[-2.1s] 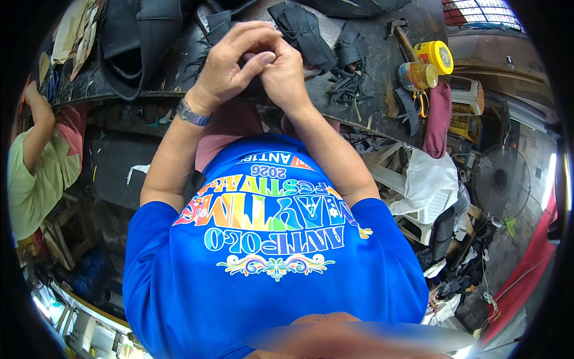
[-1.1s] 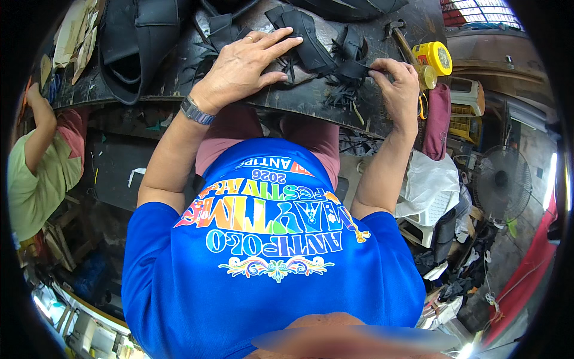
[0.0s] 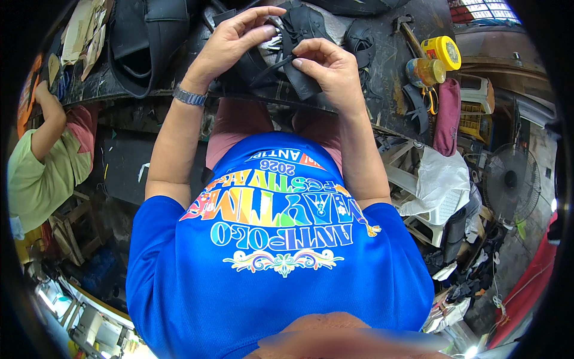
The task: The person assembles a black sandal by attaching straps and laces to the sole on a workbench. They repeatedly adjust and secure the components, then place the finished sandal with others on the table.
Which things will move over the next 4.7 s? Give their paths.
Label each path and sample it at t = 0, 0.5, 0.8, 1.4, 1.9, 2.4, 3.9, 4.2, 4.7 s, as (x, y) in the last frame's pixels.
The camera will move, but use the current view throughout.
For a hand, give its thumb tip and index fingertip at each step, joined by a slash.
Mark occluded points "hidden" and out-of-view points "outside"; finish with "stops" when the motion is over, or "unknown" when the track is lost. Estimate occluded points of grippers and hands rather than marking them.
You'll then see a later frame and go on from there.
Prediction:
black leather strap with lace: (300, 74) (326, 31) (357, 41) (413, 103) (414, 102) (414, 100) (425, 106) stops
black leather strap with lace: hidden hidden hidden (362, 46) (362, 46) (362, 46) (361, 75) (354, 76) (352, 81)
left hand: (261, 28)/(277, 13) (269, 36)/(282, 14) (286, 61)/(303, 28) (285, 69)/(306, 33) stops
right hand: (294, 63)/(292, 51) (334, 34)/(338, 16) (358, 41)/(361, 25) (424, 112)/(423, 103) (420, 106)/(422, 101) (413, 111)/(415, 107) (366, 67)/(368, 50) (359, 87)/(356, 59) (361, 104)/(349, 79)

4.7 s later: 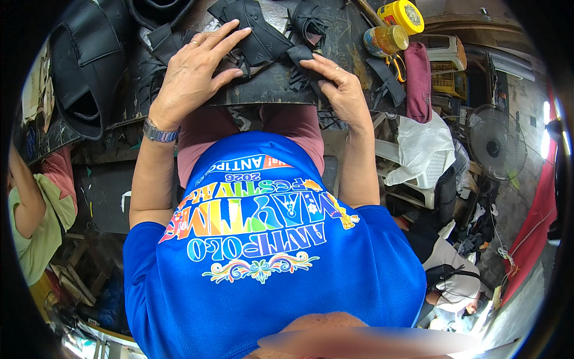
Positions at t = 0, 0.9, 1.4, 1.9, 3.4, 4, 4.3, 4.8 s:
black leather strap with lace: (307, 65) (384, 87) (386, 87) stops
black leather strap with lace: (308, 20) (308, 20) (308, 20) (308, 20) (328, 44) (332, 20) (313, 50) (317, 46)
right hand: (322, 86)/(304, 64) (391, 83)/(390, 74) (405, 87)/(406, 84) (349, 54)/(350, 49) (342, 47)/(341, 37) (346, 35)/(346, 16) (314, 68)/(320, 44) (319, 58)/(324, 40)

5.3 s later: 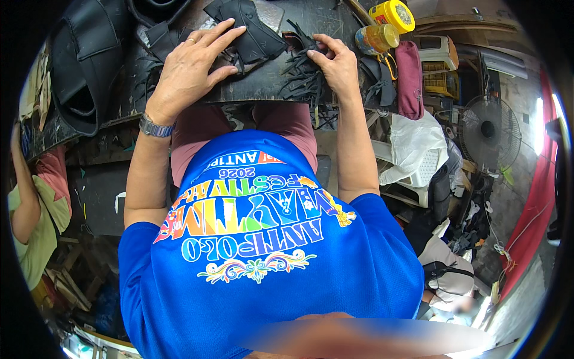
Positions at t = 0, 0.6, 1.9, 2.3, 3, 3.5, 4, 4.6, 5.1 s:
black leather strap with lace: (309, 45) (318, 34) (300, 53) (297, 53) (215, 36) (190, 85) (201, 87) stops
black leather strap with lace: hidden hidden hidden hidden hidden (312, 51) (310, 45) stops
right hand: (309, 53)/(314, 39) (319, 50)/(323, 29) (313, 75)/(297, 39) (309, 76)/(296, 36) (209, 42)/(209, 3) (180, 65)/(176, 43) (248, 24)/(248, 17) (297, 23)/(298, 17) (321, 46)/(324, 38)

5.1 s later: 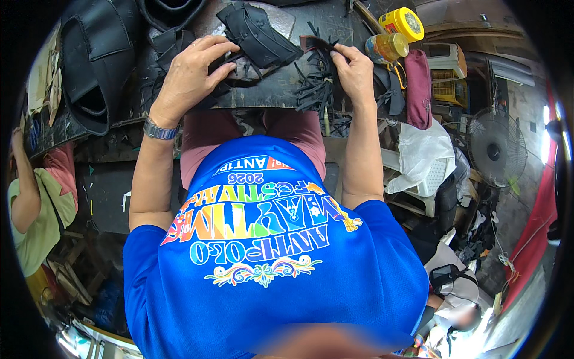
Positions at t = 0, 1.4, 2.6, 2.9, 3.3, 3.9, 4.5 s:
stack of black leather shoe panels: (260, 36) (260, 36) (260, 36) (247, 34) (236, 28) (332, 27) (344, 36)
bundle of black laces: (316, 84) (316, 84) (316, 84) (316, 84) (316, 84) (316, 84) (335, 92)
black leather strap with lace: (321, 48) (287, 40) (198, 79) (211, 83) stops
left hand: (230, 64)/(235, 46) (236, 71)/(249, 39) (201, 75)/(210, 39) (212, 60)/(215, 40) (216, 63)/(218, 45) (213, 61)/(215, 45) (211, 58)/(213, 43)
right hand: (331, 54)/(334, 46) (291, 45)/(287, 13) (198, 80)/(192, 54) (252, 42)/(282, 6) (240, 48)/(250, 15) (334, 32)/(351, 17) (313, 82)/(328, 61)

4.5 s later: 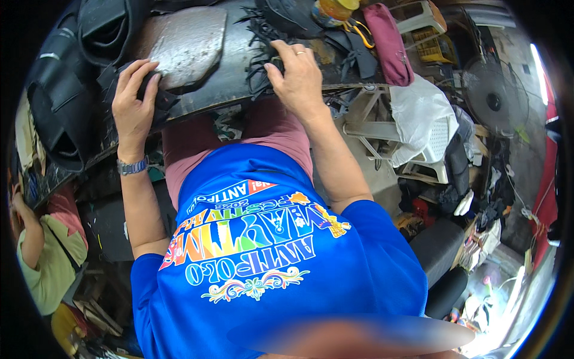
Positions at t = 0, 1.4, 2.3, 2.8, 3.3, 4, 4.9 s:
bundle of black laces: (269, 65) (379, 57) (211, 17) (125, 76) (109, 73) (46, 124) hidden
left hand: (156, 76)/(154, 62) (159, 74)/(158, 62) (170, 78)/(167, 65) (164, 81)/(143, 63) (139, 77)/(144, 68) (71, 111)/(80, 91) unknown
right hand: (266, 66)/(275, 41) (388, 51)/(387, 33) (283, 24)/(261, 10) (183, 44)/(166, 39) (147, 73)/(146, 58) (147, 110)/(129, 91) (155, 112)/(144, 106)

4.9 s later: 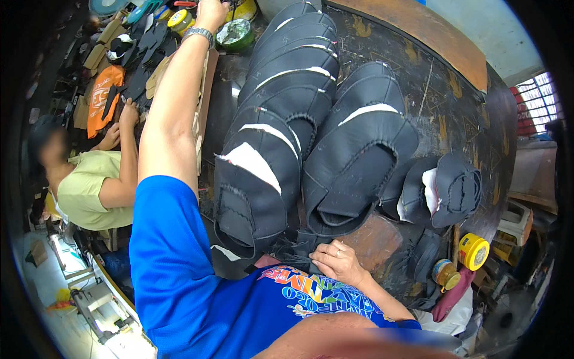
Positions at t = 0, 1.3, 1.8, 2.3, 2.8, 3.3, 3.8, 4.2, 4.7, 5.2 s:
black leather strap with lace: (326, 274) (326, 274) (326, 274) (326, 274) (310, 255) (302, 223) (314, 224) (305, 218) (314, 228) (310, 226)
stack of black laced straps: (303, 250) (303, 250) (303, 250) (303, 250) (306, 234) (300, 216) (307, 219) (303, 217) (312, 225) (307, 220)
right hand: (316, 263)/(313, 256) (313, 271)/(305, 256) (304, 261)/(306, 253) (318, 245)/(316, 238) (317, 251)/(322, 239) (302, 228)/(310, 210) (318, 227)/(324, 206) (312, 222)/(326, 200) (330, 227)/(336, 215) (319, 225)/(333, 216)

